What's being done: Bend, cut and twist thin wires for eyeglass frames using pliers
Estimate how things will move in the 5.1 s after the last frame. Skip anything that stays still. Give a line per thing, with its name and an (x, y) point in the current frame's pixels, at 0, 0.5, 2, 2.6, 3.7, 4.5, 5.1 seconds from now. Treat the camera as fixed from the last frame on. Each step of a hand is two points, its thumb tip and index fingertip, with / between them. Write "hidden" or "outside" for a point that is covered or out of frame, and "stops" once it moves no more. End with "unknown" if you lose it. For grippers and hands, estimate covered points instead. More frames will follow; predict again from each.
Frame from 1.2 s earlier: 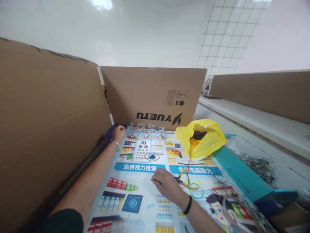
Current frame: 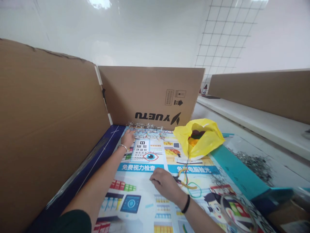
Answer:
left hand: (134, 135)/(136, 132) (134, 134)/(136, 133) (134, 135)/(135, 131) (130, 147)/(133, 144) outside outside unknown

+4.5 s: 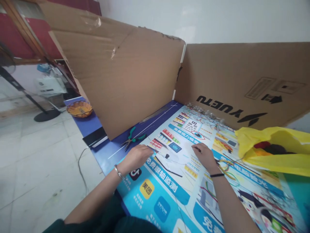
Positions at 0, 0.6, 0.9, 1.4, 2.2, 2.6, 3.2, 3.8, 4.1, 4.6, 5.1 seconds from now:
black smartphone: (94, 137) (98, 134) (98, 136) (100, 134) (100, 133) (100, 135) (100, 135) (106, 154) (129, 142) stops
left hand: (151, 154)/(154, 155) (100, 139)/(93, 132) (100, 143)/(92, 136) (105, 137)/(97, 135) (104, 139)/(95, 135) (102, 141)/(93, 136) (102, 140)/(94, 135) (106, 160)/(99, 154) (130, 146)/(123, 141) (124, 149)/(120, 144) (147, 163)/(149, 160)

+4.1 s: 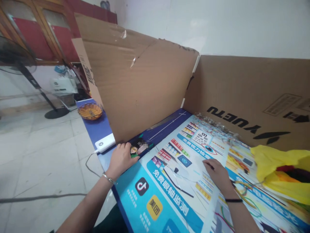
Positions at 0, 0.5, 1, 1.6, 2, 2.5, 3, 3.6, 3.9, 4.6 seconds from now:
left hand: (138, 155)/(131, 149) (132, 158)/(129, 152) (157, 177)/(159, 174) (123, 157)/(129, 149) (127, 155)/(132, 149) (126, 155)/(131, 150) (124, 156)/(128, 151) (128, 157)/(133, 154) (127, 158)/(130, 156) (160, 177)/(164, 179)
right hand: (205, 164)/(203, 164) (205, 164)/(203, 163) (205, 164)/(203, 164) (206, 163)/(203, 163) (206, 163)/(203, 163) (208, 162)/(204, 161) (217, 160)/(228, 151) (215, 161)/(219, 154) (215, 161)/(218, 155) (215, 161)/(216, 156)

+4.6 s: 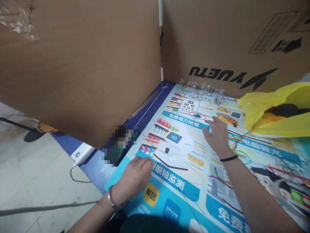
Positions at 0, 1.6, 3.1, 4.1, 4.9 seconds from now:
thin silver wire: hidden (187, 115) (201, 122) (199, 127) (190, 128)
left hand: (148, 168)/(153, 168) (188, 114)/(185, 115) (203, 117)/(200, 123) (203, 124)/(204, 123) (176, 149)/(179, 136)
right hand: (204, 127)/(205, 121) (162, 144)/(158, 144) (196, 126)/(196, 126) (195, 128)/(193, 125) (191, 128)/(190, 129)

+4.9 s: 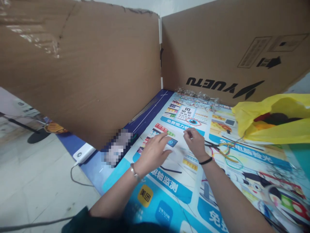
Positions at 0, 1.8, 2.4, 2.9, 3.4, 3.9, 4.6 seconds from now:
black smartphone: (118, 148) (72, 166) hidden hidden hidden hidden hidden
thin silver wire: (185, 133) (184, 132) (184, 132) (187, 131) (184, 134) (181, 131) (172, 132)
left hand: (170, 150)/(173, 139) (79, 169)/(68, 160) unknown
right hand: (186, 132)/(185, 133) (185, 133)/(185, 133) (186, 133)/(185, 133) (189, 132)/(188, 132) (186, 133)/(184, 134) (180, 136)/(177, 136) (174, 142)/(173, 141)

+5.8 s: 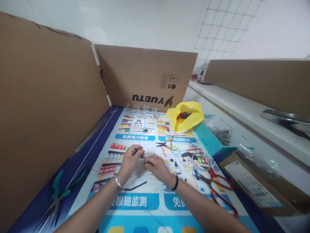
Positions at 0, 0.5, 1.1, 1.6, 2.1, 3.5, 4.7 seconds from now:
thin silver wire: (144, 157) (142, 155) (141, 154) (142, 154) (143, 156) (138, 154) (153, 158)
left hand: (143, 150)/(142, 150) (137, 145)/(135, 145) (138, 145)/(135, 144) (139, 146)/(136, 145) (140, 147)/(138, 148) (132, 141)/(132, 142) (151, 160)/(152, 162)
right hand: (146, 163)/(144, 167) (147, 162)/(145, 159) (149, 159)/(145, 156) (149, 158)/(144, 157) (147, 162)/(144, 162) (145, 164)/(145, 170) (155, 151)/(154, 155)

